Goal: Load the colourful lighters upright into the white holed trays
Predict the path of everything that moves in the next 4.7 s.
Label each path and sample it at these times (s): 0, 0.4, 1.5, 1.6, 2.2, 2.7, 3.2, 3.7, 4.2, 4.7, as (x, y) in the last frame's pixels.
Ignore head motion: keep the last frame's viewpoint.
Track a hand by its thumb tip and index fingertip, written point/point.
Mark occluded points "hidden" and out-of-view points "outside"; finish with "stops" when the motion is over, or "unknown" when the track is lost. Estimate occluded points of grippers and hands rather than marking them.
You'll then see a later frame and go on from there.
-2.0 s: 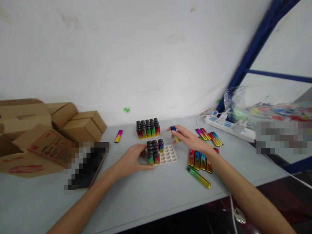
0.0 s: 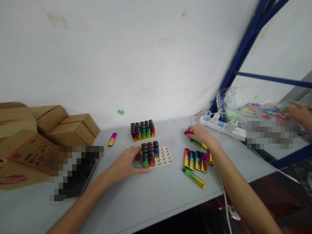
red and gold lighter: (211, 158) (211, 158) (211, 158) (211, 158) (208, 149) (185, 133) (183, 128) (185, 129) (185, 130) (179, 132)
magenta and gold lighter: (190, 134) (180, 139) stops
right hand: (188, 135)/(188, 133) (184, 133)/(185, 131) (214, 163)/(204, 143) (215, 165)/(205, 149) (210, 150)/(207, 146) (184, 124)/(177, 125) (176, 124)/(179, 133) (176, 126)/(184, 137) (177, 128)/(184, 136) (173, 130)/(173, 132)

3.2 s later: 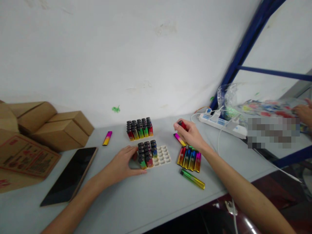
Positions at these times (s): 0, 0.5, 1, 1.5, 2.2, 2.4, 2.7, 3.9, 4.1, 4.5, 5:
red and gold lighter: (183, 127) (185, 128) (185, 128) (179, 131) (159, 153) (159, 153) (156, 155) stops
green and gold lighter: (193, 179) (193, 179) (193, 179) (193, 179) (193, 179) (193, 179) (193, 179) (188, 167) (179, 143) (183, 132) (184, 132)
right hand: (175, 122)/(178, 131) (175, 124)/(184, 136) (176, 126)/(183, 135) (171, 128)/(171, 131) (157, 156)/(162, 149) (156, 156)/(162, 150) (152, 160)/(159, 153) (180, 171)/(178, 170) (176, 145)/(170, 146) (173, 130)/(180, 138) (176, 132)/(182, 138)

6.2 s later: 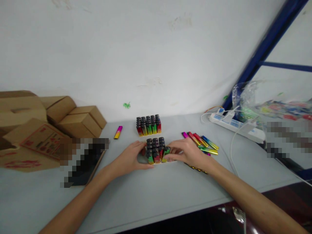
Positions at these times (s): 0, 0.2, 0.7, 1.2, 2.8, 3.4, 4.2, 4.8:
magenta and gold lighter: (186, 136) (186, 136) (186, 136) (184, 135) (183, 129) (172, 141) (168, 141) (168, 141)
red and gold lighter: (194, 138) (194, 138) (194, 138) (194, 138) (194, 138) (194, 138) (194, 138) (187, 131)
right hand: (164, 159)/(168, 157) (162, 162)/(166, 159) (160, 162)/(168, 158) (183, 138)/(183, 135) (178, 132)/(176, 134) (169, 141)/(169, 139) (178, 137)/(176, 133) (182, 131)/(181, 131)

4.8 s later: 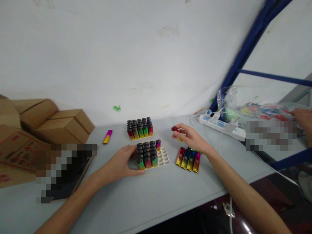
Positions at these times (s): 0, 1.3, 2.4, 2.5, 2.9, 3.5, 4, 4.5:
red and gold lighter: (177, 133) (170, 139) (161, 147) stops
red and gold lighter: (190, 141) (190, 141) (190, 141) (190, 141) (190, 141) (181, 137) (184, 133) (183, 128)
right hand: (173, 133)/(173, 133) (167, 139)/(166, 142) (160, 149)/(158, 147) (159, 150)/(158, 147) (175, 137)/(173, 135) (178, 131)/(175, 130) (179, 126)/(177, 129) (181, 125)/(179, 128)

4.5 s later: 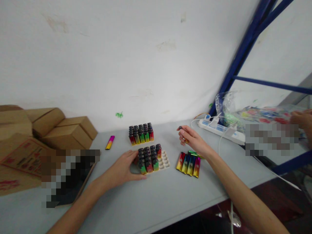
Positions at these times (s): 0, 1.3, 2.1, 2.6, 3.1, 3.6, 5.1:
red and gold lighter: (182, 133) (174, 141) (163, 153) (161, 153) stops
red and gold lighter: (181, 162) (181, 162) (181, 162) (181, 162) (181, 162) (177, 159) (184, 133)
right hand: (181, 130)/(179, 133) (171, 141)/(165, 141) (161, 156)/(163, 151) (157, 158)/(163, 152) (181, 155)/(179, 149) (180, 159)/(181, 154) (182, 128)/(182, 134)

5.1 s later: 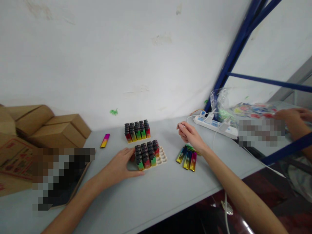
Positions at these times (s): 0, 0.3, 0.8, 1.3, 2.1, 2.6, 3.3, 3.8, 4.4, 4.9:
red and gold lighter: (181, 128) (186, 129) (177, 130) (160, 153) (158, 154) stops
blue and gold lighter: (196, 140) (196, 140) (196, 140) (196, 140) (196, 140) (191, 138) (175, 134) (183, 134) (171, 138) (162, 153)
right hand: (179, 124)/(179, 130) (179, 128)/(185, 135) (175, 131)/(170, 131) (159, 157)/(158, 151) (160, 158)/(162, 151) (188, 139)/(188, 137) (172, 135)/(170, 133) (175, 132)/(182, 140) (169, 138)/(166, 139) (163, 156)/(164, 148)

